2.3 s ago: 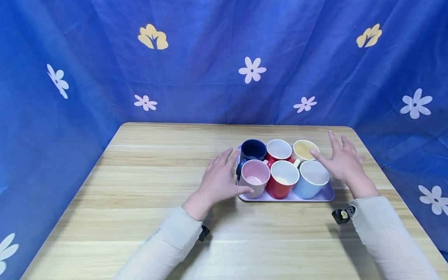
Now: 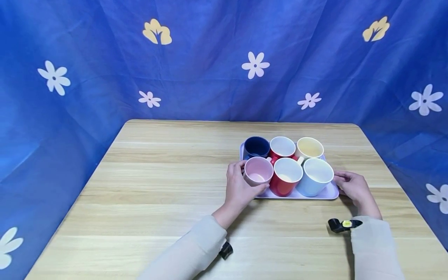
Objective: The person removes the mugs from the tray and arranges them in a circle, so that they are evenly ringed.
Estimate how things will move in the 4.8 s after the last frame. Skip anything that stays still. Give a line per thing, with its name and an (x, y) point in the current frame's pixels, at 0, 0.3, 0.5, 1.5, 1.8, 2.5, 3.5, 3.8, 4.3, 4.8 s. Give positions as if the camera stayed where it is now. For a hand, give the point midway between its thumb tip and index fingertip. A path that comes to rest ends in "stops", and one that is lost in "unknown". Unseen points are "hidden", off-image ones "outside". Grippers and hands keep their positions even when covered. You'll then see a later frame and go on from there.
pink mug: (258, 175) (258, 175) (258, 175) (256, 160) (254, 149) (228, 129) (198, 133) (195, 133) stops
left hand: (246, 174) (246, 173) (246, 173) (243, 156) (240, 145) (212, 124) (185, 129) (182, 129) stops

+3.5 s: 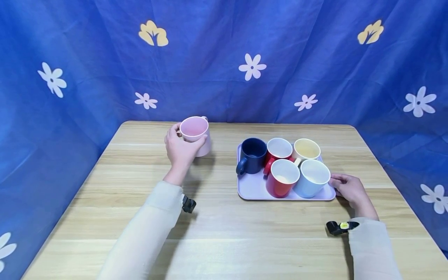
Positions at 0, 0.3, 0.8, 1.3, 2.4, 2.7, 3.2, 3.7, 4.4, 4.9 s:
left hand: (182, 130) (179, 130) (179, 128) (177, 129) (173, 131) (172, 127) (187, 122) (221, 130) (258, 157) (269, 170)

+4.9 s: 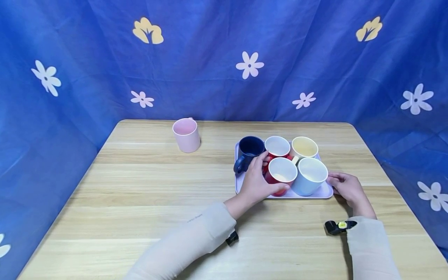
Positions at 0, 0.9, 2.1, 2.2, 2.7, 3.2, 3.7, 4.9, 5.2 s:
large red mug with white interior: (281, 176) (280, 176) (280, 168) (280, 165) (262, 147) (225, 132) (192, 122) (152, 134) (156, 139)
left hand: (267, 168) (272, 172) (271, 162) (270, 160) (252, 141) (214, 126) (178, 114) (135, 124) (140, 131)

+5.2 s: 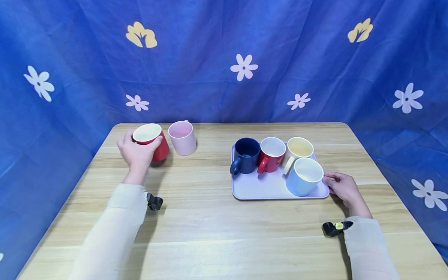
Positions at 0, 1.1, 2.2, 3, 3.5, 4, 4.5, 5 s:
left hand: (135, 134) (142, 139) (138, 137) (166, 122) (212, 121) (248, 133) (273, 148) (289, 163)

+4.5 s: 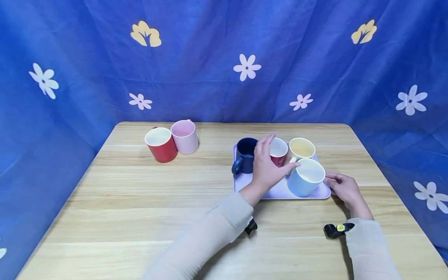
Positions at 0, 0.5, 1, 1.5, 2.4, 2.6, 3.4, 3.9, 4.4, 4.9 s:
light blue mug: (307, 177) (307, 177) (307, 177) (308, 176) (307, 177) (306, 176) (300, 158) (275, 136) (238, 123) (213, 129)
left hand: (276, 148) (291, 163) (297, 172) (299, 175) (298, 175) (297, 174) (290, 155) (264, 131) (226, 118) (201, 123)

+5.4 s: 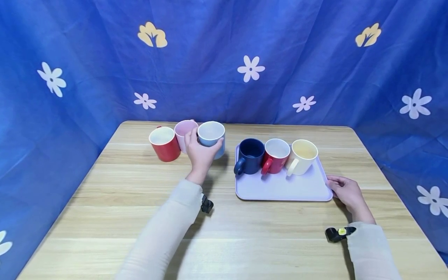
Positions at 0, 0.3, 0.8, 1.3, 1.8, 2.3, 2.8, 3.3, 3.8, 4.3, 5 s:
left hand: (200, 133) (199, 136) (197, 136) (197, 137) (198, 138) (197, 138) (194, 137) (198, 138) (215, 149) (225, 160) (229, 166)

